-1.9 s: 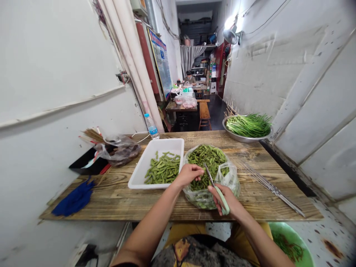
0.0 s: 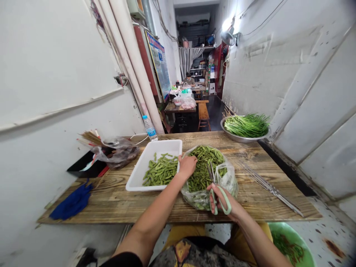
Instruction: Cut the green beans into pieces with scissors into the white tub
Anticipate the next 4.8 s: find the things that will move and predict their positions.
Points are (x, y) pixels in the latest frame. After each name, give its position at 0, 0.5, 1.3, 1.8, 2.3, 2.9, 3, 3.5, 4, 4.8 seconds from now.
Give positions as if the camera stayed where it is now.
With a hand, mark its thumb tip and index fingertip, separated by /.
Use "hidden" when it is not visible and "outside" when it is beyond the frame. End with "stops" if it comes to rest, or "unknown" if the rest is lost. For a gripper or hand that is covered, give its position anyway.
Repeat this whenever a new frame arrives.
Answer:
scissors with pale green handles: (215, 186) (211, 185) (210, 184) (209, 185) (209, 185) (214, 174) (213, 176) (215, 177) (214, 179) (213, 183)
green bean pod: hidden hidden hidden hidden hidden hidden hidden (198, 161) (198, 161) (200, 171)
left hand: (197, 161)/(199, 165) (202, 167)/(200, 173) (199, 164)/(199, 163) (200, 166)/(199, 166) (199, 167)/(199, 167) (194, 175)/(198, 174) (196, 177)/(198, 175) (197, 162)/(200, 161) (199, 162)/(201, 159) (202, 171)/(203, 175)
right hand: (211, 183)/(208, 189) (206, 184)/(207, 192) (207, 181)/(203, 187) (206, 182)/(204, 188) (204, 183)/(204, 191) (212, 171)/(207, 177) (212, 173)/(208, 180) (214, 176)/(209, 181) (211, 178)/(208, 183) (209, 183)/(209, 189)

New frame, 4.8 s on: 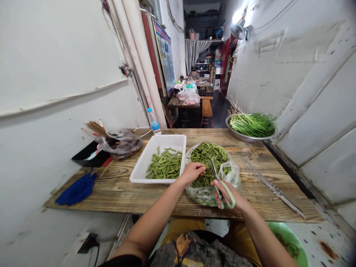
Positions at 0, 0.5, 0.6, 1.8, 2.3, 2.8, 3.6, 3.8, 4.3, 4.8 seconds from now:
green bean pod: (204, 168) (203, 168) (203, 168) (190, 159) hidden hidden hidden hidden hidden hidden
left hand: (206, 168)/(207, 172) (206, 167)/(204, 172) (206, 166)/(204, 169) (194, 157)/(191, 160) (200, 175)/(205, 174) (204, 168)/(202, 170) (208, 168)/(204, 173) (211, 171)/(207, 169) unknown
right hand: (214, 180)/(214, 187) (209, 186)/(216, 192) (210, 185)/(215, 191) (213, 178)/(211, 184) (218, 178)/(213, 184) (208, 179)/(210, 189) (211, 183)/(214, 192) (211, 185)/(215, 194) (206, 186)/(212, 194) (207, 179)/(208, 189)

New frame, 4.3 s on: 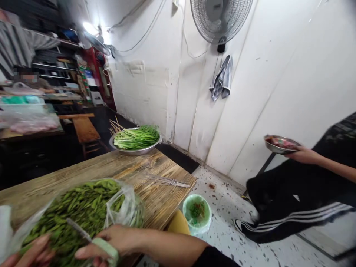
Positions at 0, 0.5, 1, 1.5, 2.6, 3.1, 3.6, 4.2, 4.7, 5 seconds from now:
scissors with pale green handles: (93, 242) (85, 243) (77, 244) (100, 219) (95, 232) (90, 234) (87, 237) (97, 220) (104, 223) (103, 222)
green bean pod: (54, 247) (46, 251) (57, 238) hidden hidden hidden hidden hidden hidden hidden
green bean pod: hidden hidden hidden hidden (70, 231) (62, 231) (66, 231) hidden hidden hidden
right hand: (72, 265)/(89, 263) (68, 253)/(78, 264) (63, 250)/(73, 259) (92, 221)/(91, 231) (79, 246)/(98, 244) (76, 239)/(86, 247) (75, 242)/(84, 250) (93, 219)/(87, 235) (96, 225)/(94, 237) (96, 225)/(94, 237)

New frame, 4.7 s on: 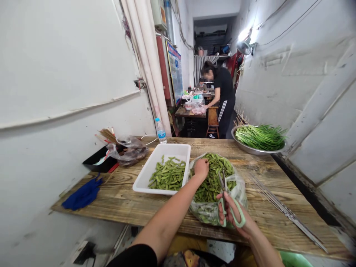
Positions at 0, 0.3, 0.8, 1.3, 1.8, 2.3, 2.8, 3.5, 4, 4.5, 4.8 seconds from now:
scissors with pale green handles: (226, 194) (227, 193) (227, 192) (221, 194) (219, 192) (218, 194) (225, 191) (226, 195) (219, 195) (220, 196) (217, 196)
green bean pod: hidden hidden hidden hidden hidden hidden hidden (212, 169) (210, 179) (205, 176) (206, 178)
left hand: (209, 164)/(209, 163) (212, 165)/(212, 165) (210, 165)/(213, 163) (212, 176)/(214, 176) (209, 171)/(206, 172) (213, 176)/(209, 177) (202, 163)/(205, 163) (214, 170)/(215, 169) (213, 179)/(211, 181) (205, 177)/(208, 178) (206, 177)/(206, 178)
right hand: (224, 191)/(218, 197) (224, 191)/(219, 197) (224, 191)/(219, 197) (215, 191)/(219, 201) (216, 190)/(213, 197) (212, 192)/(212, 200) (225, 189)/(218, 196) (223, 192)/(219, 198) (213, 196)/(217, 204) (214, 194)/(216, 202) (210, 196)/(214, 205)

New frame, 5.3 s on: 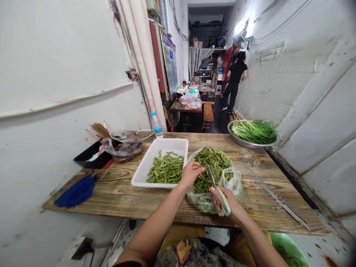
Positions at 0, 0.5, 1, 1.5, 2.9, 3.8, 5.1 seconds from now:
scissors with pale green handles: (215, 187) (217, 187) (217, 186) (215, 189) (214, 187) (216, 186) (228, 188)
green bean pod: (203, 168) (202, 166) (206, 170) (207, 175) hidden hidden hidden
left hand: (205, 168)/(200, 164) (203, 168)/(204, 164) (207, 169)/(207, 168) (209, 173)/(206, 173) (207, 170)/(204, 170) (209, 168)/(205, 170) (216, 168)/(216, 170)
right hand: (210, 187)/(212, 194) (211, 187)/(213, 194) (213, 187)/(214, 196) (209, 189)/(212, 197) (208, 186)/(209, 194) (213, 184)/(208, 190) (225, 185)/(220, 191)

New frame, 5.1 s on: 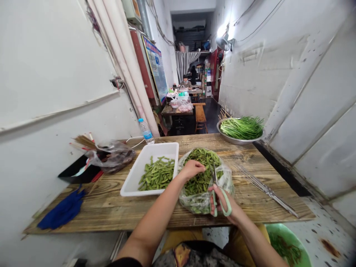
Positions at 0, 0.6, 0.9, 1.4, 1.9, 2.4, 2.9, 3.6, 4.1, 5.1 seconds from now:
scissors with pale green handles: (216, 186) (206, 187) (206, 187) (209, 187) stops
green bean pod: (204, 168) (196, 172) (193, 170) (194, 171) (196, 173) (192, 170) hidden hidden hidden hidden
left hand: (205, 168)/(205, 170) (197, 173)/(197, 172) (195, 171)/(194, 169) (196, 168)/(194, 169) (197, 170)/(197, 178) (190, 169)/(191, 173) unknown
right hand: (213, 184)/(210, 190) (199, 188)/(204, 195) (200, 188)/(205, 195) (205, 186)/(203, 191) (202, 188)/(204, 197) (201, 189)/(207, 196) (208, 185)/(204, 191) (202, 191)/(207, 201) (204, 188)/(205, 196) (204, 190)/(206, 197)

